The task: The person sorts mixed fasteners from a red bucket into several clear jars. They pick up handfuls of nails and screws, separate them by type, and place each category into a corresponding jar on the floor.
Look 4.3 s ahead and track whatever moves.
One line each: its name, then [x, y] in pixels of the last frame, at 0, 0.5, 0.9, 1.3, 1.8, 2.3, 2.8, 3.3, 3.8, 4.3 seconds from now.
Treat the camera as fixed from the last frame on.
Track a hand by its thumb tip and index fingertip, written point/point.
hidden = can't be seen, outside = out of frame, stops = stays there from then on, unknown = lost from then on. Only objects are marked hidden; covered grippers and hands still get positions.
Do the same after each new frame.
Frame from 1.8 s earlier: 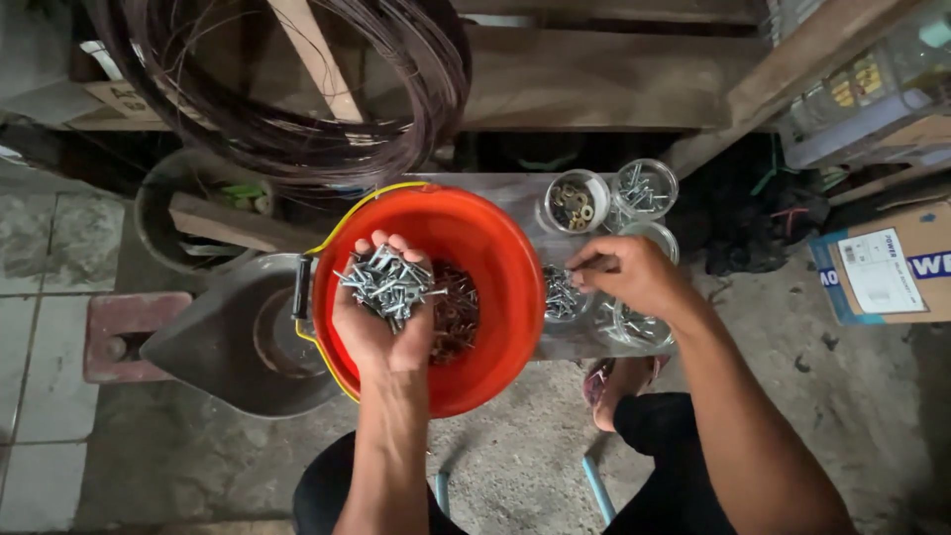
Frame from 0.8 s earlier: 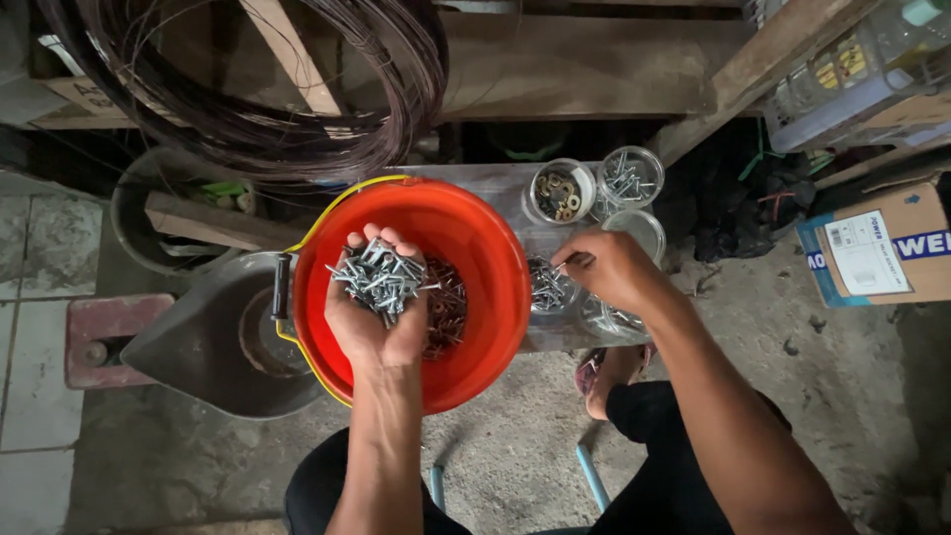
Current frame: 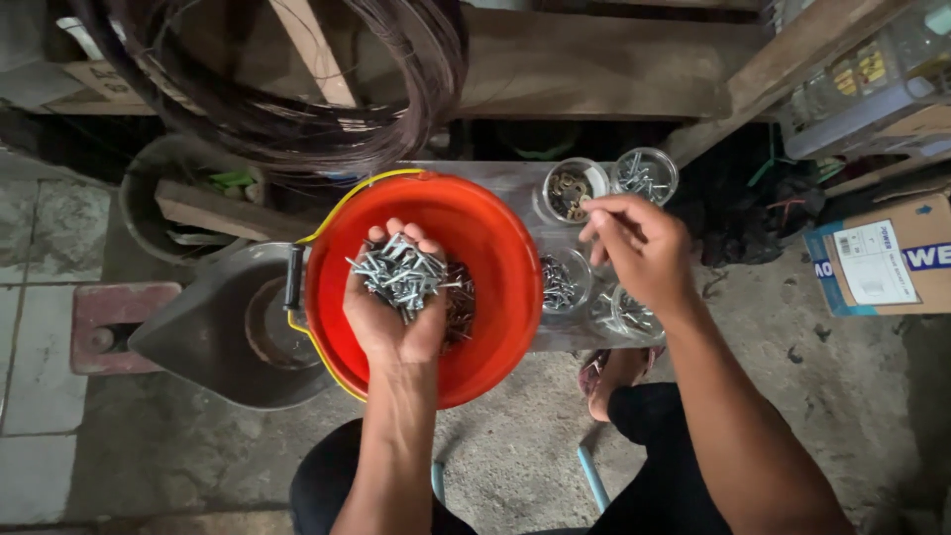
handful of silver nails and screws: [400, 273] [432, 276] [425, 273] [415, 279] [425, 272] [437, 273] [446, 279] [435, 279] [443, 280] [455, 279]
long silver screw: hidden [475, 295] [483, 287] [609, 240] [663, 199] hidden hidden hidden hidden hidden
short silver screw: hidden hidden hidden hidden hidden hidden [473, 301] [581, 235] hidden hidden
left hand: [367, 249]/[378, 232] [403, 249]/[416, 233] [395, 247]/[407, 231] [385, 253]/[396, 238] [399, 250]/[409, 234] [408, 249]/[419, 236] [419, 254]/[435, 239] [407, 254]/[419, 238] [414, 256]/[427, 240] [427, 252]/[442, 239]
right hand: [598, 217]/[585, 206] [475, 299]/[466, 280] [495, 292]/[492, 276] [623, 243]/[609, 223] [671, 199]/[674, 193] [648, 183]/[638, 168] [480, 308]/[473, 294] [591, 244]/[583, 232] [593, 200]/[585, 183] [491, 303]/[481, 282]

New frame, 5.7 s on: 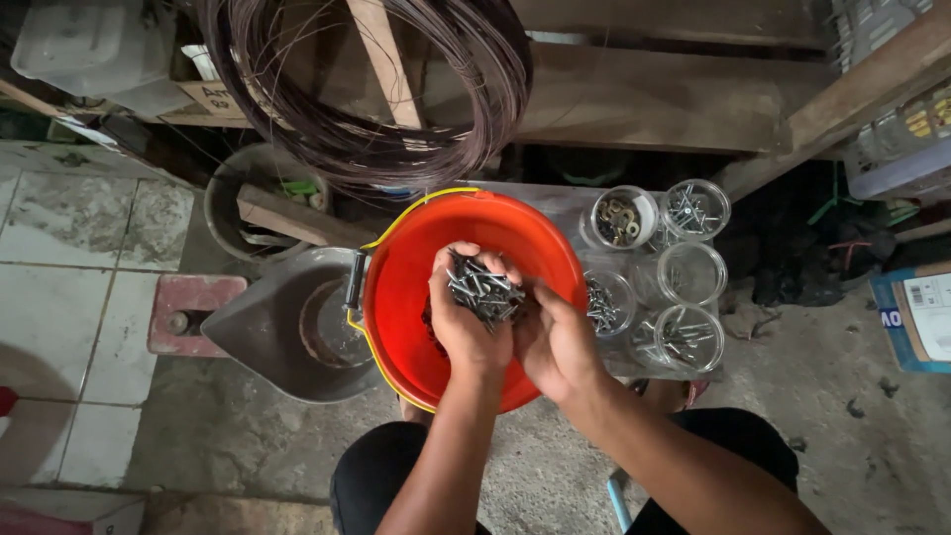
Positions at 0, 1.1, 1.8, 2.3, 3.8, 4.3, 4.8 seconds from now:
handful of silver nails and screws: [483, 288] [434, 287] [442, 287] [438, 285] [440, 287] [442, 286] [450, 285]
small bunch of short screws: hidden [522, 312] [544, 309] [622, 296] [595, 290] hidden hidden
left hand: [446, 259]/[472, 250] [398, 255]/[407, 247] [412, 254]/[419, 245] [409, 255]/[415, 244] [410, 258]/[418, 246] [413, 255]/[421, 245] [424, 253]/[432, 243]
right hand: [535, 282]/[514, 270] [544, 274]/[508, 268] [549, 326]/[529, 276] [634, 304]/[605, 260] [630, 285]/[607, 260] [732, 286]/[721, 218] [755, 252]/[725, 239]

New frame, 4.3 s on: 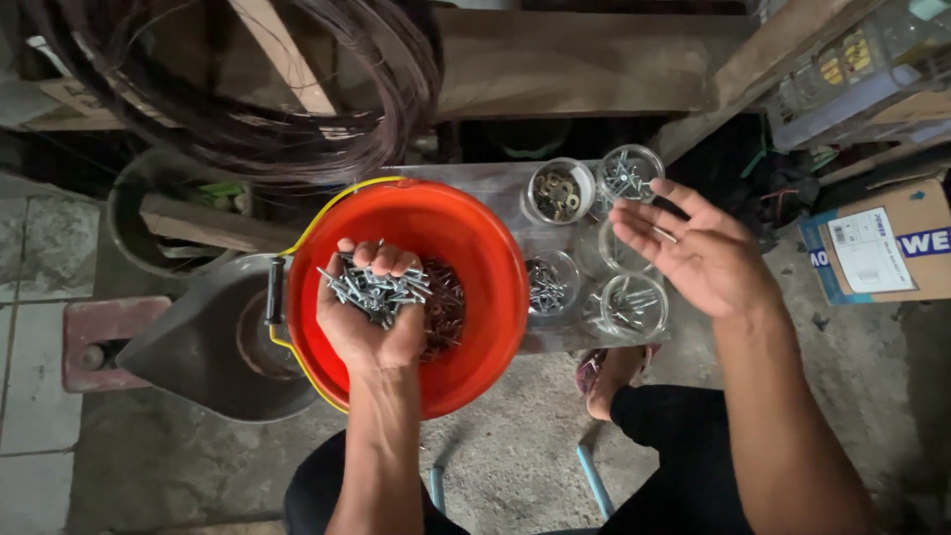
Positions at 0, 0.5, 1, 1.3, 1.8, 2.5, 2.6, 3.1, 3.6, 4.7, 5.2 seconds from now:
handful of silver nails and screws: [376, 288] [385, 286] [390, 289] [388, 288] [387, 289] [401, 281] [401, 281] [406, 282] [411, 285] [433, 294] [418, 285]
thin silver nail: [664, 233] [678, 223] [678, 228] [657, 238] [667, 245] [663, 258] [688, 208] [700, 222] [690, 226] hidden hidden
left hand: [339, 258]/[346, 247] [352, 255]/[359, 244] [356, 257]/[363, 246] [355, 257]/[363, 246] [355, 259]/[360, 249] [372, 249]/[378, 239] [372, 247]/[378, 237] [380, 248]/[383, 237] [378, 248]/[386, 237] [394, 259]/[410, 251] [373, 257]/[395, 246]
right hand: [670, 254]/[654, 186] [688, 217]/[659, 206] [689, 234]/[674, 216] [670, 245]/[654, 232] [677, 244]/[657, 236] [688, 233]/[670, 225] [708, 225]/[697, 212] [716, 243]/[706, 236] [708, 243]/[695, 235] [548, 257]/[516, 237] [451, 257]/[446, 241]

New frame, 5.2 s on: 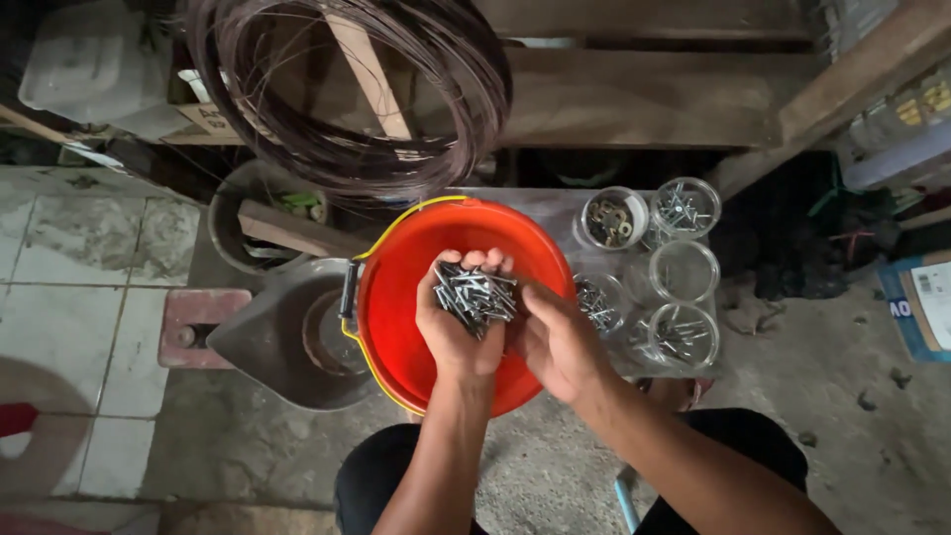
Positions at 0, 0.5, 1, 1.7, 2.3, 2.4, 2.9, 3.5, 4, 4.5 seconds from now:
handful of silver nails and screws: [474, 294] [468, 294] [461, 292] [454, 294] [487, 292] [486, 294] [483, 293] [498, 296] [476, 297] [490, 304]
silver nail: hidden [499, 292] [499, 291] [702, 266] hidden hidden hidden hidden hidden hidden
long silver nail: hidden hidden hidden hidden [515, 279] [512, 279] [513, 279] [512, 285] [629, 285] [681, 300]
left hand: [436, 265]/[456, 257] [435, 260]/[449, 251] [425, 263]/[437, 251] [422, 265]/[431, 254] [454, 258]/[467, 249] [455, 257]/[468, 250] [455, 262]/[467, 255] [469, 268]/[485, 260] [452, 263]/[464, 256] [467, 272]/[475, 272]
right hand: [508, 269]/[503, 256] [506, 307]/[509, 283] [517, 306]/[514, 300] [715, 266]/[714, 263] [538, 297]/[532, 278] [532, 295]/[526, 281] [533, 282]/[532, 279] [534, 285]/[532, 269] [655, 274]/[655, 261] [677, 318]/[676, 310]

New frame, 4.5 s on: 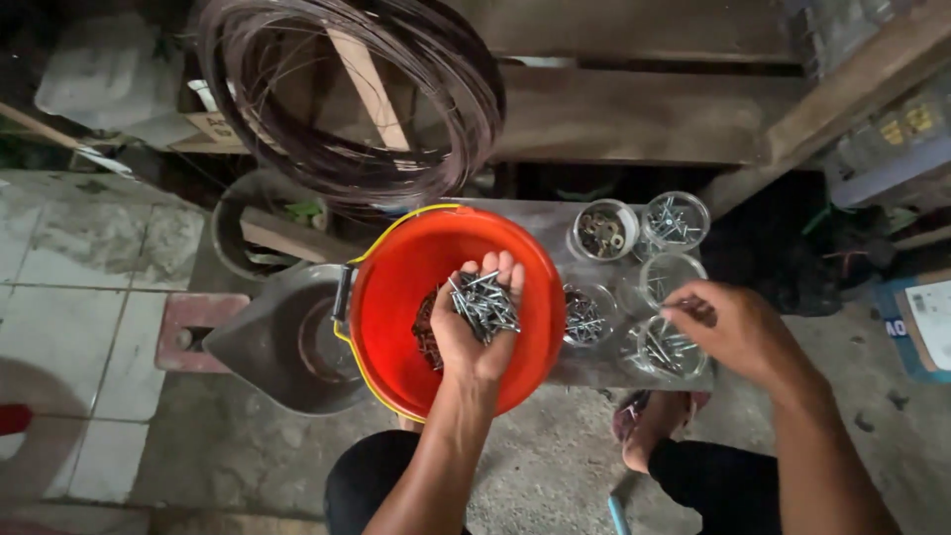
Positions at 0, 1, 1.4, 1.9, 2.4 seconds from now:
long silver nail: hidden [498, 293] [510, 293] [513, 292] [515, 278]
left hand: [462, 273]/[470, 272] [469, 280]/[491, 273] [470, 283]/[489, 278] [473, 284]/[489, 274] [474, 283]/[489, 269]
right hand: [670, 323]/[668, 316] [499, 306]/[500, 276] [508, 304]/[507, 280] [512, 300]/[508, 285] [526, 290]/[523, 284]

